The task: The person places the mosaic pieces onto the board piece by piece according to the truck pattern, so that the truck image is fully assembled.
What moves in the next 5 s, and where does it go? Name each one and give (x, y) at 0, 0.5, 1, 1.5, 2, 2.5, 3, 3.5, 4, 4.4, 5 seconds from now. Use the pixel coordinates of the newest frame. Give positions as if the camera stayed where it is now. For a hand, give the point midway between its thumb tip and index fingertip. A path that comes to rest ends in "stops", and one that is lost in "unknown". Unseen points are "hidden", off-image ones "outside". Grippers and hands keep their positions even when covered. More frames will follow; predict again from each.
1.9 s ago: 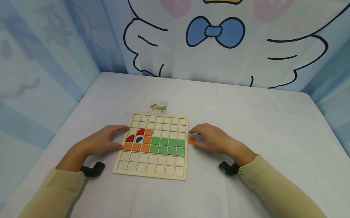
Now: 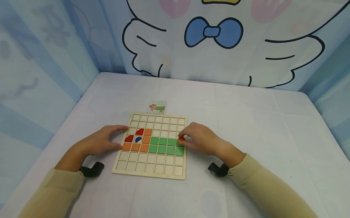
orange round mosaic piece: (181, 140) (166, 144) (151, 149) (140, 155) (136, 158) (135, 160) (136, 156) (134, 157) stops
right hand: (181, 140) (165, 144) (150, 150) (139, 155) (136, 157) (135, 159) (135, 157) (134, 158) (133, 157) (132, 157) (137, 155)

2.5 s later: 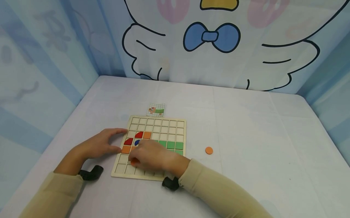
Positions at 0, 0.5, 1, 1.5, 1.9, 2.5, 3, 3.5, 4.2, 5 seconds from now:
right hand: (135, 162) (134, 159) (133, 160) (132, 160) (132, 160) (136, 157) (159, 153) (191, 149) (209, 149) (206, 149)

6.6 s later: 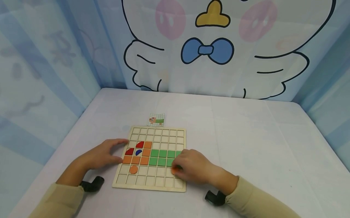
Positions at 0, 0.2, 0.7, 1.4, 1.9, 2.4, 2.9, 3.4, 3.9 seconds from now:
right hand: (175, 170) (174, 170) (173, 171) (170, 173) (168, 173) stops

